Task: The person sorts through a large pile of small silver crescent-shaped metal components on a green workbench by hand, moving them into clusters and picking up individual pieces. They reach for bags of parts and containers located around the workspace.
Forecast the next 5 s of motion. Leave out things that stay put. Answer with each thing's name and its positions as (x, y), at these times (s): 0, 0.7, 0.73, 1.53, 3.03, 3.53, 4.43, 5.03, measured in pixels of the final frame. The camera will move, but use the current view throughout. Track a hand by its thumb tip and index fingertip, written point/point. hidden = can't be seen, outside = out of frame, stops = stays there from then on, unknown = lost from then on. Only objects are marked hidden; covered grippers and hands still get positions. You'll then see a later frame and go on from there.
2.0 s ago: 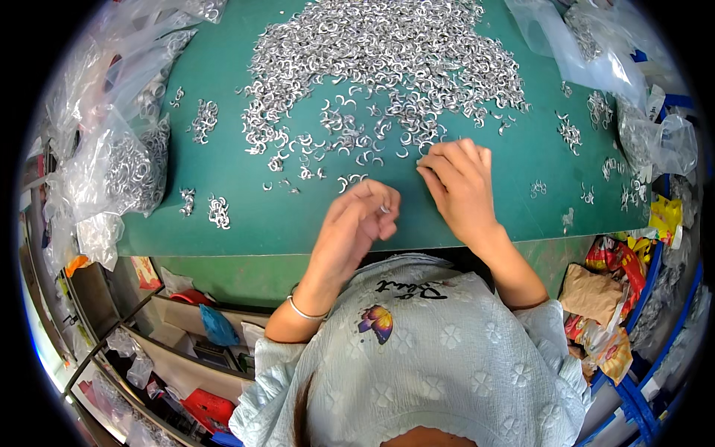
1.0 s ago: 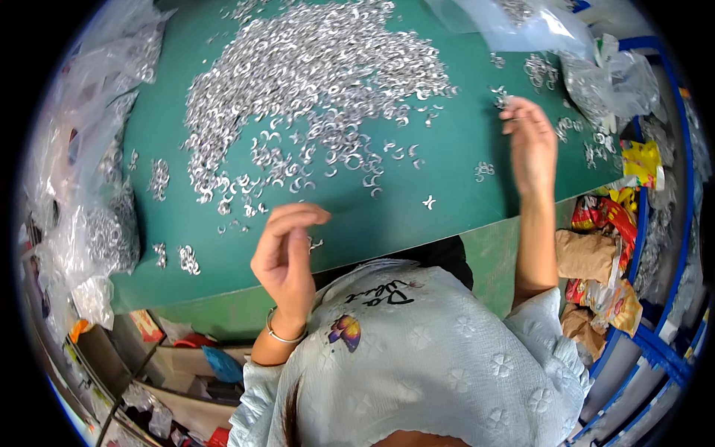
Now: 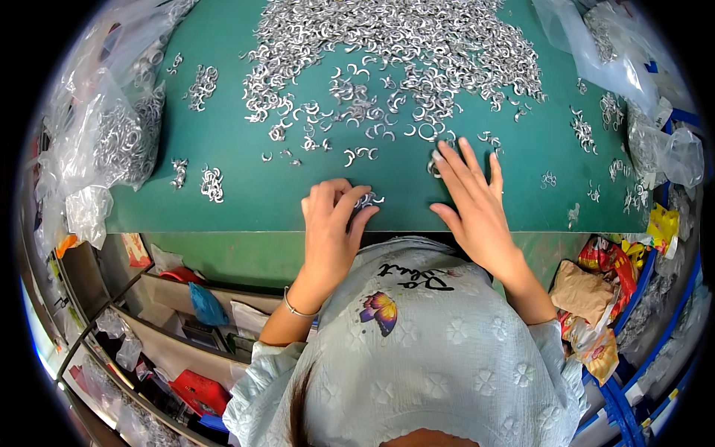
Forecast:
left hand: (372, 216)/(364, 186) (354, 213)/(347, 189) (354, 213)/(348, 190) (342, 201)/(348, 192) (516, 184)/(547, 180) (512, 184)/(534, 177) (507, 172)/(531, 169) (423, 180)/(435, 155)
right hand: (438, 204)/(443, 155) (385, 215)/(377, 196) (384, 214)/(377, 197) (429, 239)/(423, 200) (462, 237)/(478, 191) (510, 238)/(540, 195) (561, 194)/(594, 175) (560, 181)/(584, 158)

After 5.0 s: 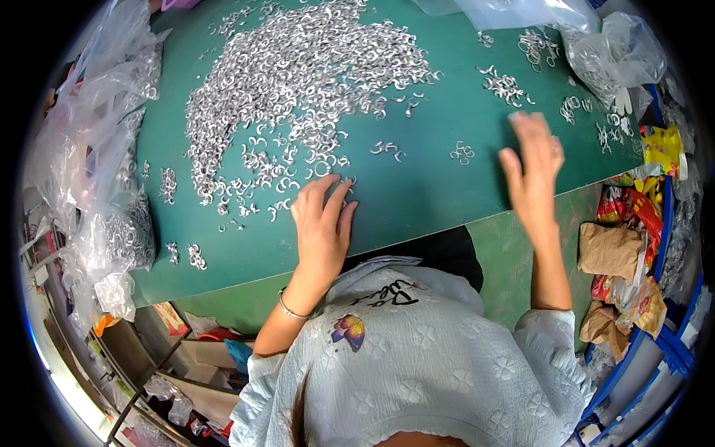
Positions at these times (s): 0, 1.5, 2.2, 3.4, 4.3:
small silver crescent piece: hidden hidden hidden (387, 172) (378, 194)
left hand: (350, 207)/(348, 182) (358, 198)/(353, 174) (371, 184)/(374, 164) (367, 194)/(363, 170) (375, 201)/(370, 189)
right hand: (499, 153)/(516, 116) (388, 177)/(392, 168) (415, 152)/(412, 138) (391, 176)/(385, 171) (385, 200)/(384, 188)

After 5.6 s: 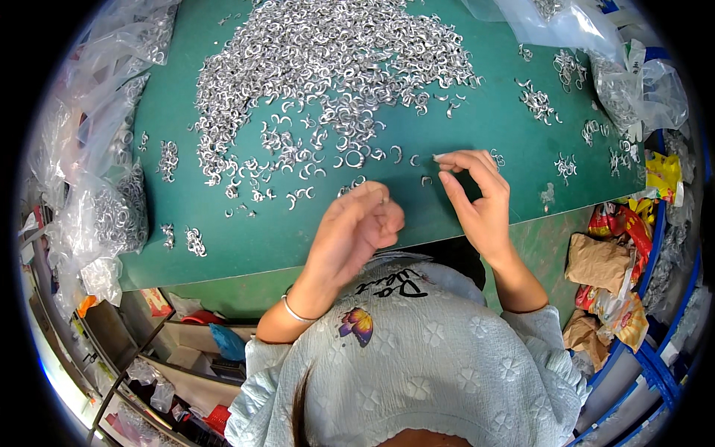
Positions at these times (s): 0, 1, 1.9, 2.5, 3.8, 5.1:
left hand: (376, 193)/(385, 202) (325, 200)/(333, 186) outside (353, 194)/(366, 164) (373, 212)/(377, 186) (174, 229)/(169, 224)
right hand: (441, 177)/(440, 161) (409, 190)/(404, 165) (417, 166)/(410, 147) (395, 154)/(392, 106) (421, 160)/(419, 140) (430, 170)/(422, 153)

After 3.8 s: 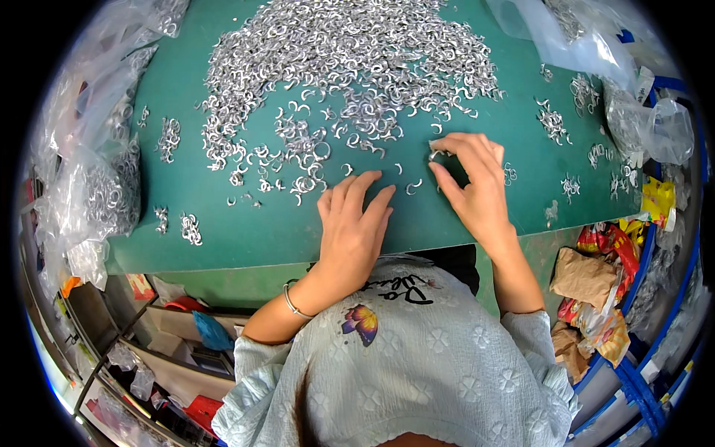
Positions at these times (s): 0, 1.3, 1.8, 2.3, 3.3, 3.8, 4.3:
large silver crescent piece: hidden hidden (324, 151) (327, 166) hidden hidden hidden
left hand: (382, 214)/(390, 188) (167, 215)/(162, 210) (321, 197)/(316, 167) (324, 181)/(319, 170) (313, 207)/(312, 177) (303, 185)/(302, 164) (90, 205)/(91, 199)
right hand: (436, 166)/(437, 146) (444, 177)/(439, 159) (394, 204)/(386, 159) (395, 181)/(388, 146) (368, 213)/(347, 168) (382, 160)/(373, 123) (384, 176)/(371, 150)

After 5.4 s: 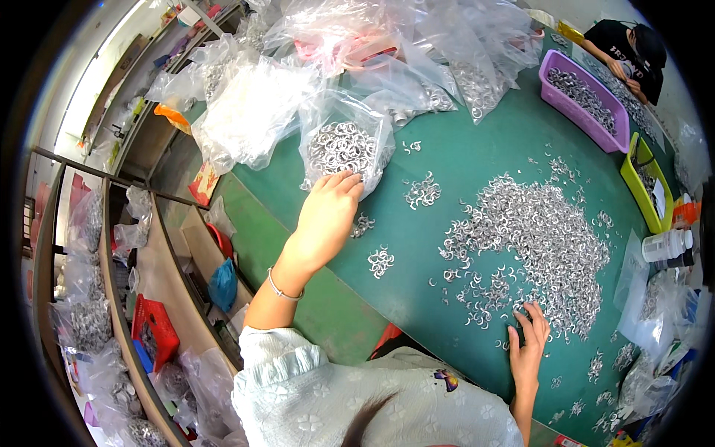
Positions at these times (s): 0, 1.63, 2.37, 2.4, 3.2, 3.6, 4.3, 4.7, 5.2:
large pile of silver crescent parts: (536, 240) (536, 240) (533, 250) (532, 250) (534, 249) (534, 254) (530, 252) (529, 251) (526, 260)
left hand: (341, 201)/(360, 184) (521, 339)/(530, 332) (534, 266)/(549, 248) (531, 270)/(547, 251) (500, 299)/(525, 292) (503, 281)/(523, 266) (483, 309)/(506, 296) (471, 290)/(489, 278) (474, 322)/(499, 309)
right hand: (511, 331)/(516, 317) (615, 300)/(609, 296) (528, 285)/(556, 262) (524, 289)/(553, 266) (505, 334)/(529, 301) (551, 305)/(568, 283) (507, 326)/(520, 297) (531, 327)/(548, 306) (505, 362)/(524, 340)

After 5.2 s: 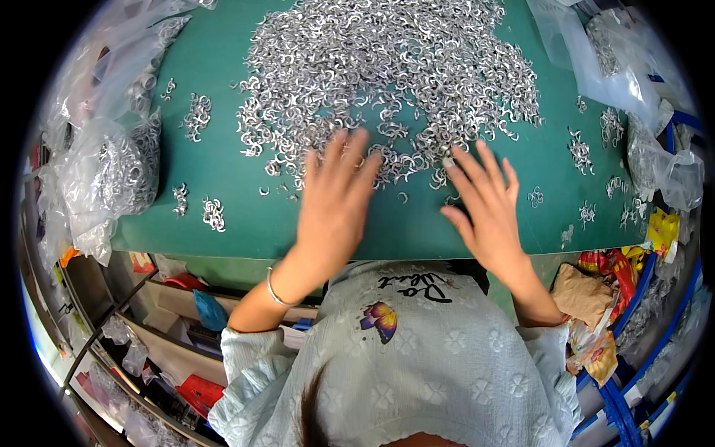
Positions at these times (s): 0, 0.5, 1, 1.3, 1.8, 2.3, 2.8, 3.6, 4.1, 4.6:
large pile of silver crescent parts: (382, 73) (383, 89) stops
left hand: (359, 191)/(376, 155) (388, 216)/(396, 189) (403, 232)/(411, 210) (418, 239)/(430, 211) (411, 240)/(413, 206) (399, 237)/(407, 225) (387, 238)/(400, 221) (405, 229)/(410, 213) (403, 226)/(411, 204) (405, 231)/(413, 209)
right hand: (446, 209)/(449, 169) (449, 233)/(460, 188) (445, 251)/(452, 205) (467, 242)/(482, 202) (440, 258)/(444, 219) (456, 239)/(469, 199) (433, 267)/(432, 223) (437, 268)/(444, 223) (437, 267)/(440, 223) (435, 245)/(431, 211)

